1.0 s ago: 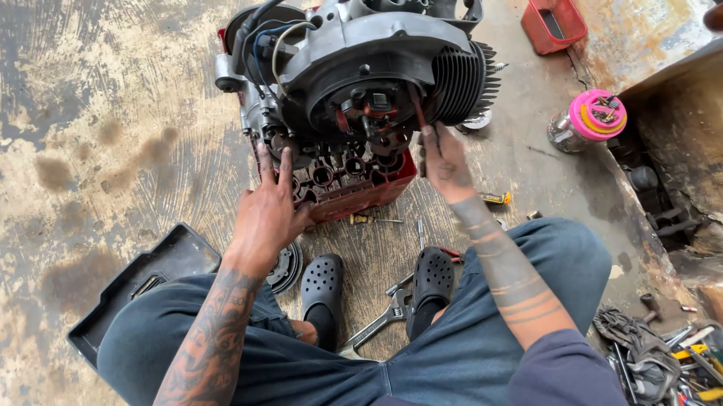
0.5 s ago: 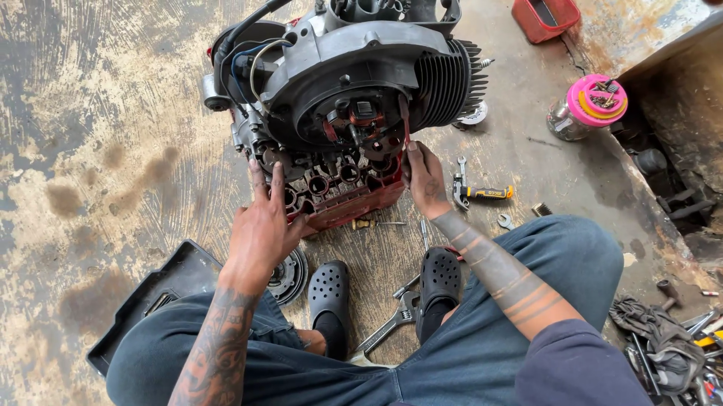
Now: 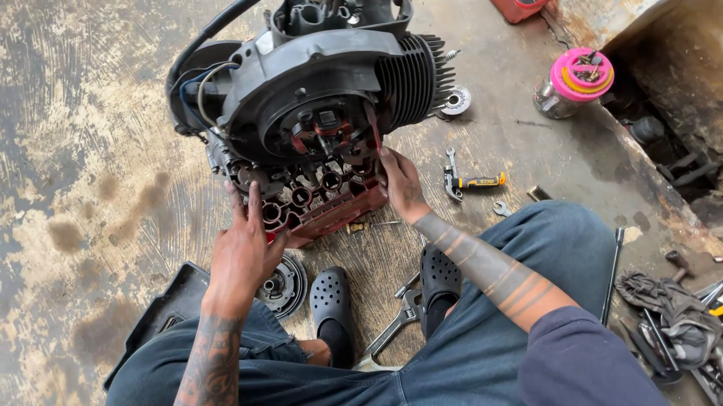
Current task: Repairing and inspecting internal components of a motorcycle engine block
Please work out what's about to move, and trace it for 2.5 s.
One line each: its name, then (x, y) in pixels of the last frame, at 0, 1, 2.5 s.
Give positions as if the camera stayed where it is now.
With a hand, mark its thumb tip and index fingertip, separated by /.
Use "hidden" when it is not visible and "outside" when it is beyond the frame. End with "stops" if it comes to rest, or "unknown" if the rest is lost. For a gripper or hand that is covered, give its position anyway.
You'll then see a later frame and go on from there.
thin red-handled screwdriver: (375, 130) (350, 169) (367, 147)
right hand: (384, 149)/(375, 171) (370, 176)/(368, 200) (376, 164)/(372, 186)

